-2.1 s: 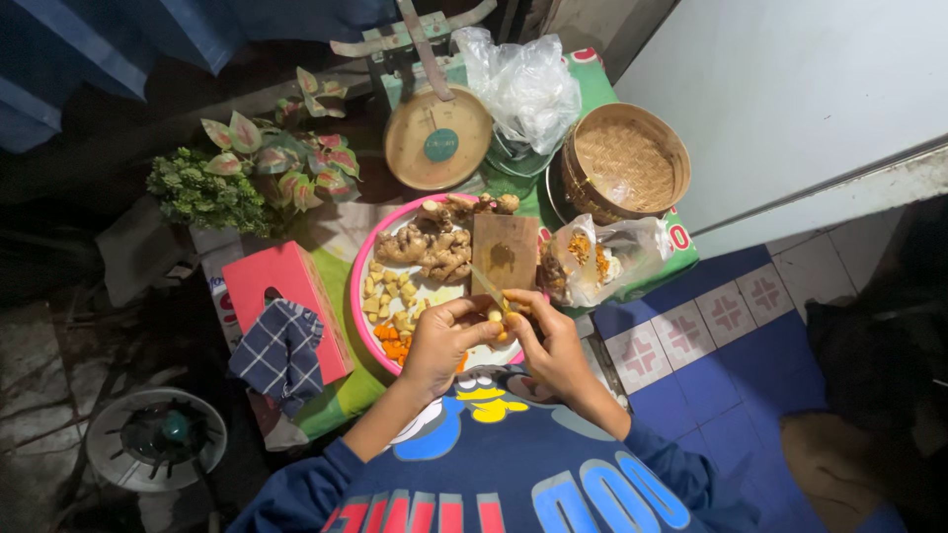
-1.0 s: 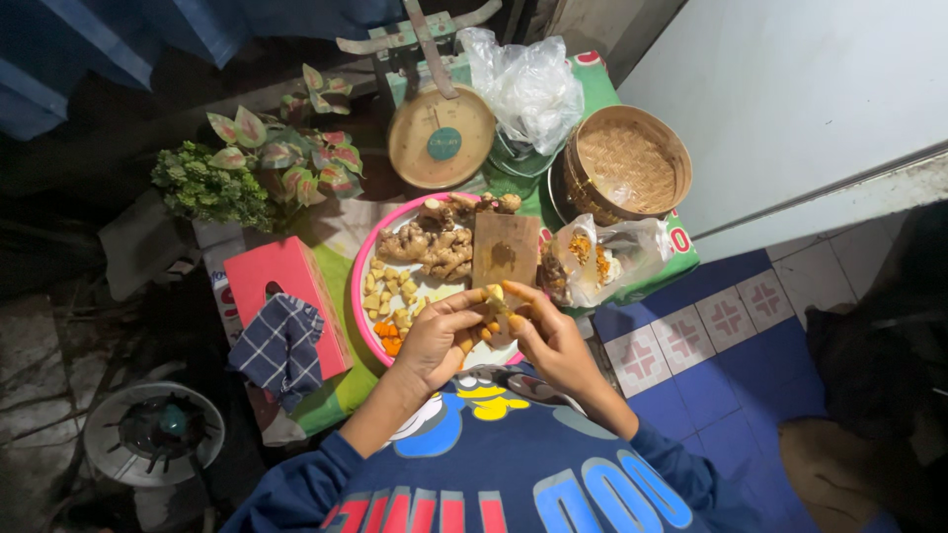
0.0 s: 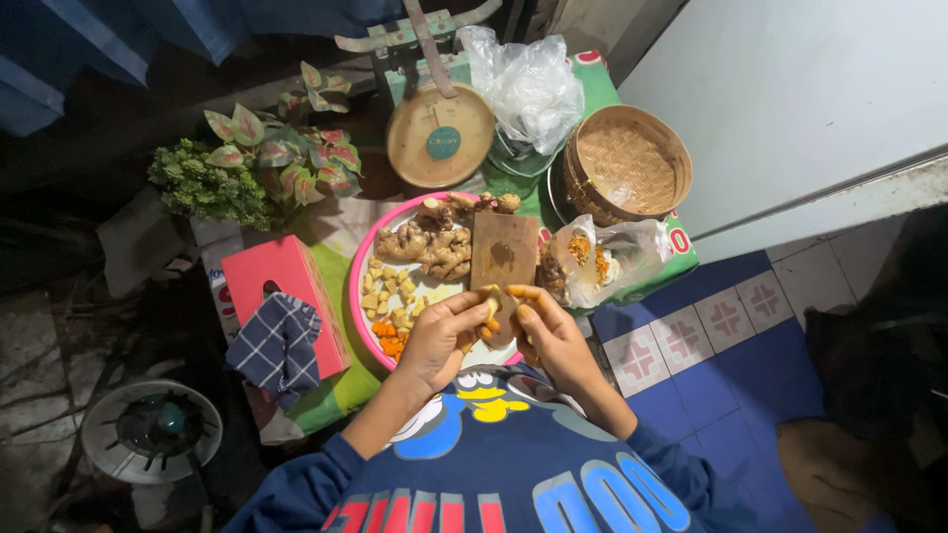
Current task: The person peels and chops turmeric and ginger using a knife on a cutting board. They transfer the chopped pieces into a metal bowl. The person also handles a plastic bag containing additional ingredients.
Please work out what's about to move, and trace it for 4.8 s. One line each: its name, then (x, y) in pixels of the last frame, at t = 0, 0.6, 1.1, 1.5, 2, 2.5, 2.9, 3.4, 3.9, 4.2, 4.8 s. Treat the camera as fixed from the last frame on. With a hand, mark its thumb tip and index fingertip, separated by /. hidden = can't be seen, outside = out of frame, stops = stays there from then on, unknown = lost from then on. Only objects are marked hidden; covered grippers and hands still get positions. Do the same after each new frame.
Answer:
small kitchen knife: (512, 312) (521, 289) (534, 290) (514, 299) (532, 309) (547, 321) (516, 319) (470, 315) (489, 322) (481, 317) (488, 316)
small peeled ginger piece: (490, 306) (467, 292) (401, 299) (390, 319) hidden hidden hidden hidden hidden hidden hidden
small peeled ginger piece: hidden hidden hidden hidden hidden hidden (450, 311) (473, 308) (473, 317) (475, 306) (473, 305)
left hand: (483, 309)/(494, 296) (465, 302)/(463, 283) (414, 306)/(405, 290) (395, 332)/(388, 324) (394, 323)/(395, 314) (395, 300)/(396, 304) (431, 313)/(432, 309) (460, 322)/(459, 317) (463, 316)/(467, 310) stops
right hand: (521, 310)/(508, 293) (536, 302)/(520, 292) (521, 315)/(514, 303) (505, 316)/(505, 317) (533, 331)/(524, 329) (555, 345)/(543, 335) (512, 330)/(498, 297) (498, 336)/(481, 300) (503, 323)/(483, 299) (492, 331)/(481, 297) (499, 332)/(487, 296)

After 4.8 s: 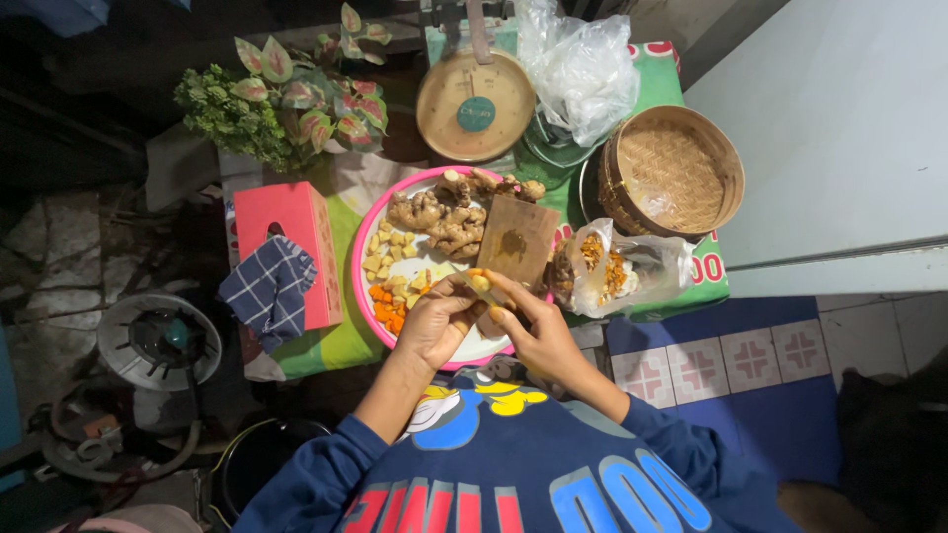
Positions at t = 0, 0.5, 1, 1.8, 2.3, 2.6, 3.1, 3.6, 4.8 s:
small kitchen knife: (487, 295) (490, 302) (489, 303) (484, 298) (487, 299) (504, 309) (514, 276) (497, 312) (446, 306)
small peeled ginger piece: (478, 281) (478, 287) (484, 287) (482, 285) (478, 284) (487, 286) (477, 323) hidden hidden
left hand: (469, 295)/(472, 278) (466, 296)/(470, 277) (469, 297)/(475, 277) (469, 296)/(474, 276) (470, 299)/(474, 280) (470, 294)/(473, 280) (467, 327)/(471, 315) (392, 311)/(392, 300) (369, 251)/(373, 245)
right hand: (495, 313)/(490, 274) (491, 317)/(482, 278) (498, 318)/(487, 279) (497, 315)/(499, 278) (499, 317)/(491, 272) (510, 314)/(498, 276) (522, 297)/(515, 307) (487, 327)/(480, 305) (443, 331)/(449, 315)

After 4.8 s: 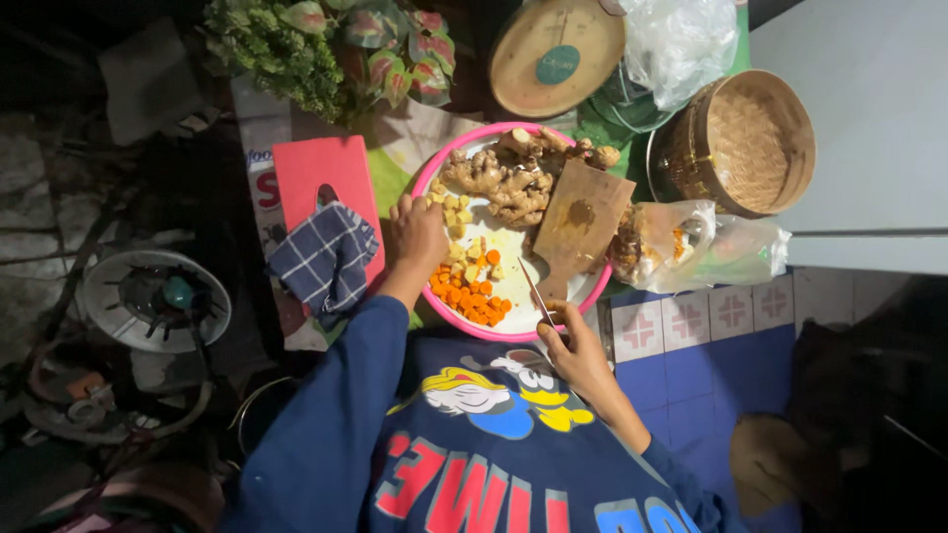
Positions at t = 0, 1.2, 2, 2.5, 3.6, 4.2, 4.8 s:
small kitchen knife: (541, 301) (505, 290) (548, 288) (573, 287) (596, 298) (594, 299) (583, 302)
small peeled ginger piece: hidden (517, 288) (497, 300) (477, 286) hidden hidden hidden
left hand: (434, 222)/(436, 215) (506, 290)/(507, 284) (497, 281)/(516, 285) (474, 264)/(481, 268) (455, 222)/(454, 203) (497, 256)/(497, 256) (486, 257)/(490, 245)
right hand: (540, 328)/(541, 309) (524, 303)/(524, 278) (513, 320)/(503, 288) (549, 295)/(544, 290) (573, 318)/(567, 311) (572, 324)/(567, 314) (564, 324)/(561, 316)

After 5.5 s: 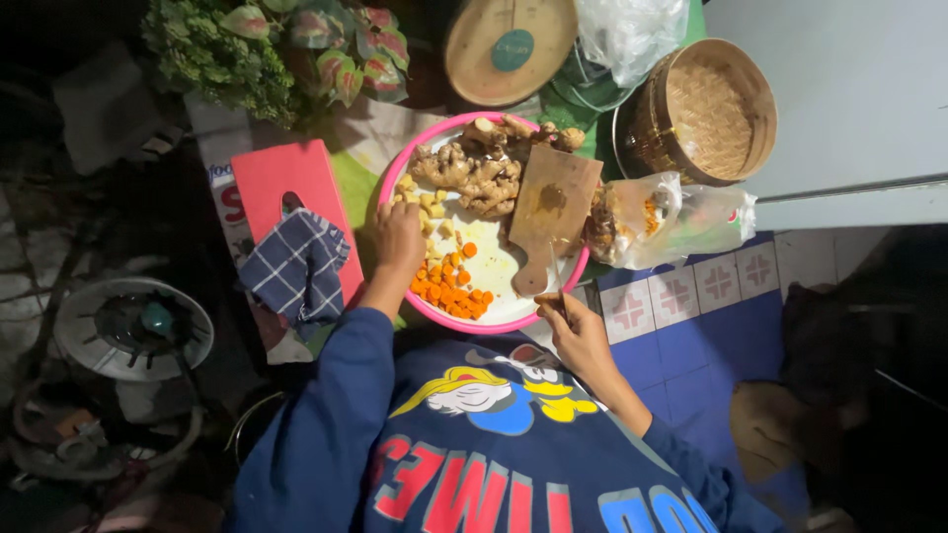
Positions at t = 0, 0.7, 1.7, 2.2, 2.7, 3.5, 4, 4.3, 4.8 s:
small kitchen knife: (558, 286) (536, 311) (543, 322) (543, 311) (542, 301) (535, 335) (532, 332) (530, 310) (499, 283)
small peeled ginger piece: hidden (496, 272) (515, 286) (483, 290) (410, 245) hidden hidden hidden hidden
left hand: (414, 225)/(416, 214) (487, 283)/(485, 269) (503, 300)/(506, 290) (472, 274)/(487, 278) (396, 218)/(404, 221) (445, 317)/(451, 300) (450, 277)/(450, 271) (443, 272)/(442, 270) (436, 266)/(438, 261)
right hand: (546, 311)/(538, 303) (516, 303)/(515, 253) (526, 290)/(526, 290) (517, 316)/(503, 289) (542, 300)/(521, 295) (538, 331)/(516, 328) (538, 334)/(517, 333) (523, 325)/(541, 288) (506, 300)/(500, 268)

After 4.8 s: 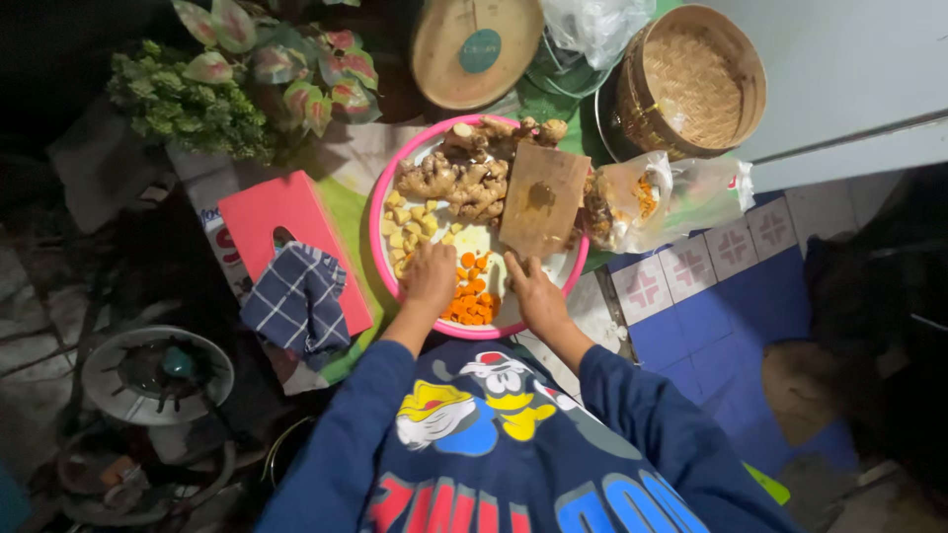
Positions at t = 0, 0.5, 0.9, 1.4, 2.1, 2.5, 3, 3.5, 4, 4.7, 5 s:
small kitchen knife: (508, 272) (514, 277) (518, 282) (525, 287) stops
handful of turmeric peelings: hidden hidden hidden hidden hidden hidden (531, 261) (714, 186) hidden hidden hidden
left hand: (448, 261)/(449, 256) (437, 267)/(439, 260) (445, 278)/(447, 268) (452, 277)/(452, 265) (452, 283)/(451, 273) (521, 282)/(526, 277) (540, 283)/(544, 268) (505, 285)/(506, 261) (441, 294)/(431, 276) (415, 313)/(410, 298) (456, 327)/(458, 310)
right hand: (521, 287)/(511, 256) (505, 268)/(494, 242) (506, 264)/(506, 260) (489, 264)/(485, 259) (465, 268)/(471, 267) (499, 266)/(490, 270) (524, 255)/(515, 258) (721, 178)/(708, 174) (545, 269)/(546, 262) (555, 236)/(565, 232) (557, 246)/(558, 239)

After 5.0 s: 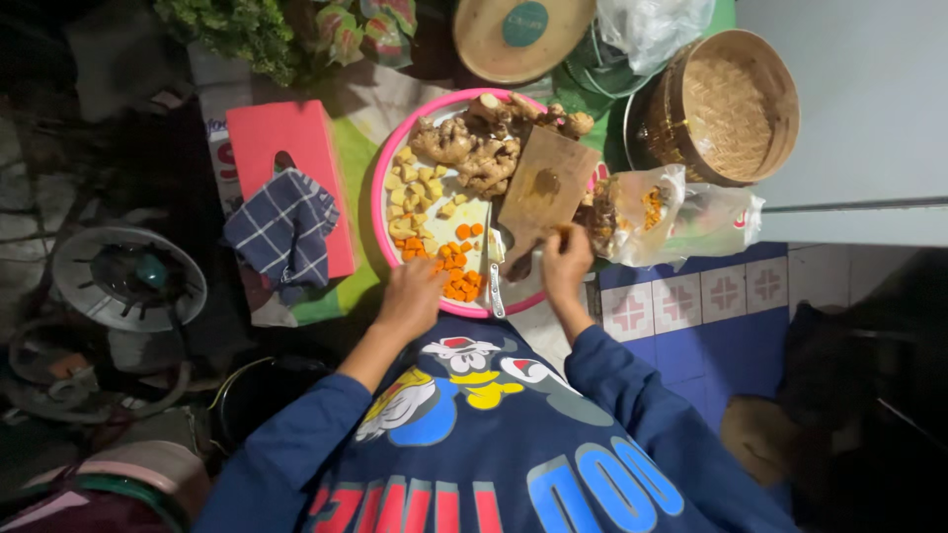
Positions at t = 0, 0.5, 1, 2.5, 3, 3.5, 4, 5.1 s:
left hand: (439, 290)/(444, 275) (428, 283)/(422, 257) (438, 284)/(437, 257) (442, 261)/(445, 239) (418, 262)/(416, 245) (424, 277)/(429, 248) (465, 253)/(481, 220) (665, 262)/(659, 234)
right hand: (556, 235)/(558, 229) (482, 252)/(476, 237) (480, 262)/(480, 244) (737, 212)/(740, 190) (613, 212)/(623, 194) (447, 268)/(439, 230) (516, 268)/(510, 236) (717, 240)/(706, 227)

